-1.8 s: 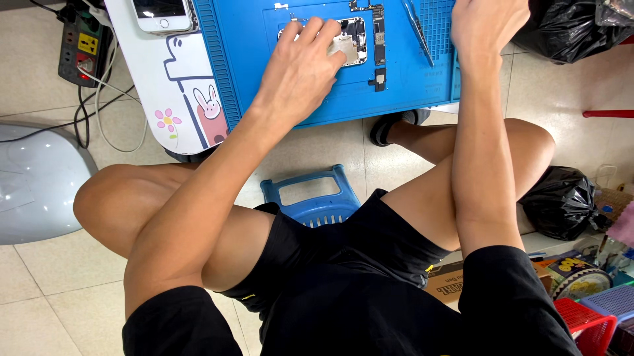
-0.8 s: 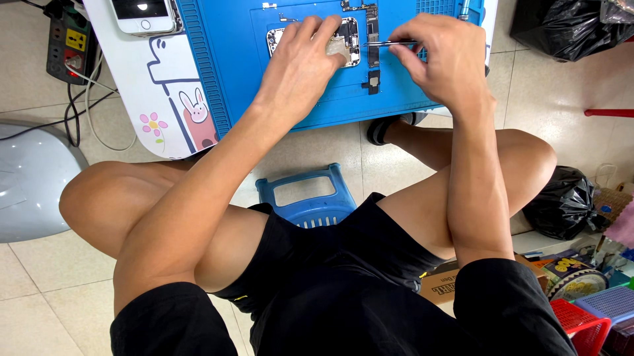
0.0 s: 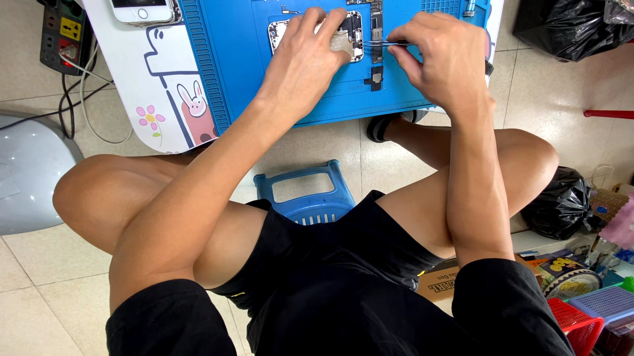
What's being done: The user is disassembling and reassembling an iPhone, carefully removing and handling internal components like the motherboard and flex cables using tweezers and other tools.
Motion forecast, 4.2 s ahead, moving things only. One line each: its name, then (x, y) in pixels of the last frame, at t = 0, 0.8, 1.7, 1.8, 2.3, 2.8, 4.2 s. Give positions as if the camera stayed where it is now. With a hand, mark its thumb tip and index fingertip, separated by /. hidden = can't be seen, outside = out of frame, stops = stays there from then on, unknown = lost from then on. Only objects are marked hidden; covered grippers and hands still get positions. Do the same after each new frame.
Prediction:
left hand: (326, 61)/(343, 54) (328, 60)/(342, 57) (327, 61)/(341, 57) (324, 61)/(342, 56) (326, 62)/(342, 54) (298, 43)/(308, 38) (287, 54)/(299, 50)
right hand: (390, 44)/(393, 39) (389, 46)/(387, 40) (389, 48)/(384, 43) (388, 48)/(384, 43) (392, 43)/(390, 39) (391, 44)/(389, 40) (384, 50)/(383, 48)

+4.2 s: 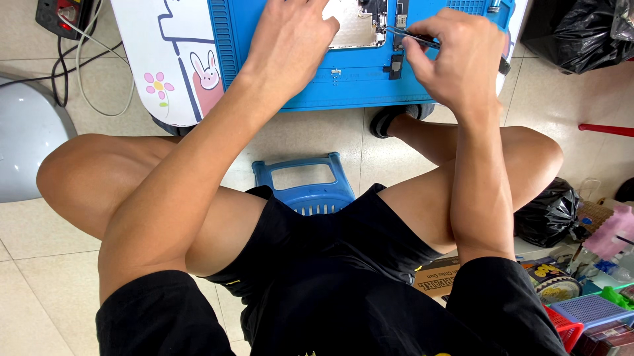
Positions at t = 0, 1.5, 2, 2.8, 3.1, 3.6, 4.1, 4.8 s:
curved metal tweezers: (420, 39) (419, 43) (420, 41) (428, 38) (430, 35) (429, 36) (423, 27) (415, 26)
tiny dark phone component: hidden hidden hidden (375, 18) (372, 12) (368, 11) outside outside
left hand: (308, 32)/(321, 30) (308, 30)/(320, 28) (316, 34)/(323, 28) (378, 18)/(375, 13) (375, 13)/(371, 12) (370, 17)/(367, 9) (367, 2)/outside outside
right hand: (410, 36)/(409, 35) (408, 40)/(410, 44) (406, 38)/(407, 44) (408, 34)/(405, 39) (406, 29)/(405, 37) (399, 27)/(400, 34) (411, 17)/(397, 16) (405, 17)/(393, 6)

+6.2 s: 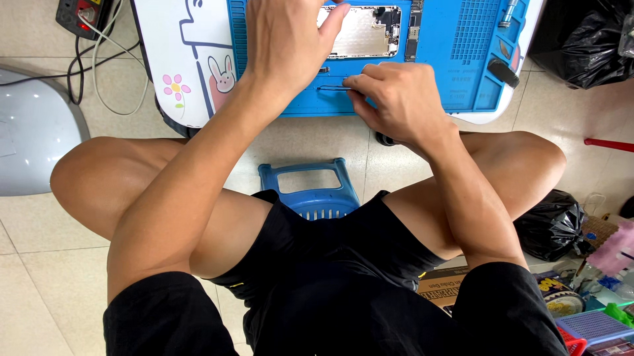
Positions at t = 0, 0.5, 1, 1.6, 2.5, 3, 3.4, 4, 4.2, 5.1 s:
opened iPhone rear housing: (352, 33) (352, 33) (352, 33) (355, 29) (368, 17) outside (353, 59) (335, 65) (339, 62) (337, 79)
curved metal tweezers: (356, 89) (355, 89) (412, 48) (460, 43) (478, 9) outside (426, 3) (407, 36) (387, 42) (370, 50)
right hand: (351, 87)/(348, 85) (350, 87)/(349, 85) (407, 50)/(401, 45) (461, 47)/(469, 45) (471, 12)/(459, 15) outside/(430, 12) outside/(398, 27) (388, 23)/(378, 5) (372, 33)/(363, 18) (361, 45)/(354, 25)

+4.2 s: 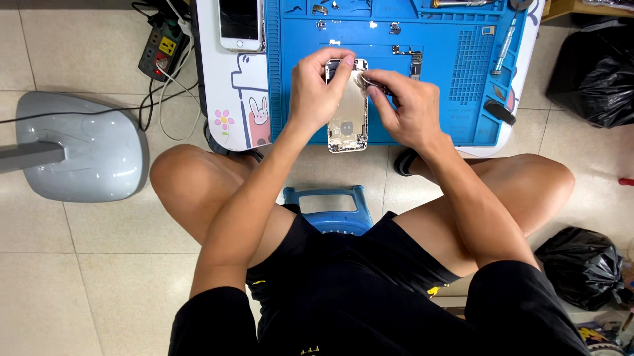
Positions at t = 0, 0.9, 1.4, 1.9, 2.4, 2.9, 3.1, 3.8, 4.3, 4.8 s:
opened iPhone rear housing: (347, 105) (346, 118) (347, 115) (364, 111) (370, 113) (368, 115) (369, 112) (363, 112) stops
curved metal tweezers: (386, 91) (374, 97) (373, 95) (385, 92) (390, 93) (388, 96) (389, 93) (385, 93) (384, 91) (393, 93)
left hand: (351, 58)/(355, 57) (347, 74)/(354, 73) (346, 68)/(356, 69) (362, 64)/(375, 68) (366, 65)/(380, 69) (363, 69)/(378, 70) (363, 66)/(377, 68) (366, 71)/(372, 66) stops
right hand: (374, 85)/(367, 73) (367, 93)/(361, 77) (367, 87)/(359, 75) (385, 86)/(378, 73) (387, 87)/(381, 73) (386, 89)/(381, 75) (386, 90)/(386, 70) (380, 86)/(375, 68) (378, 86)/(375, 66) (380, 84)/(376, 72)

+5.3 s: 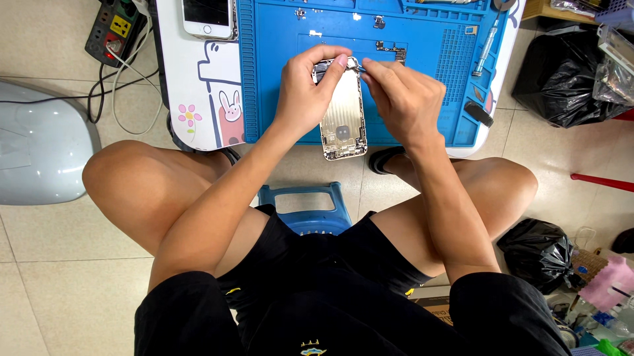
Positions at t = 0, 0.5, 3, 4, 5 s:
opened iPhone rear housing: (341, 109) (338, 110) (393, 67) (383, 68) (362, 84)
curved metal tweezers: (369, 73) (369, 75) (437, 75) (427, 72) (417, 78)
right hand: (365, 71)/(365, 63) (367, 74)/(366, 67) (409, 61)/(410, 87) (399, 61)/(404, 88) (395, 63)/(397, 65)

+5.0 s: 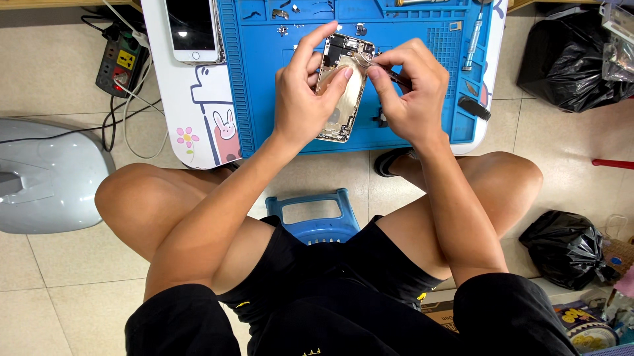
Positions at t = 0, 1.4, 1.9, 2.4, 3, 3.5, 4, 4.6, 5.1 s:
opened iPhone rear housing: (343, 88) (341, 87) (341, 92) (343, 94) (344, 97) (346, 98) stops
curved metal tweezers: (395, 76) (381, 80) (377, 83) (378, 83) (377, 86) (376, 85) (376, 87) (374, 89) (371, 90)
left hand: (350, 68)/(336, 27) (327, 63)/(333, 48) (330, 69)/(338, 52) (333, 70)/(341, 52) (334, 73)/(343, 56) (338, 74)/(346, 55) (337, 79)/(347, 59) stops
right hand: (372, 64)/(375, 66) (358, 73)/(362, 65) (356, 78)/(358, 71) (358, 79)/(358, 71) (355, 78)/(357, 72) (355, 77)/(359, 74) (355, 78)/(355, 76) stops

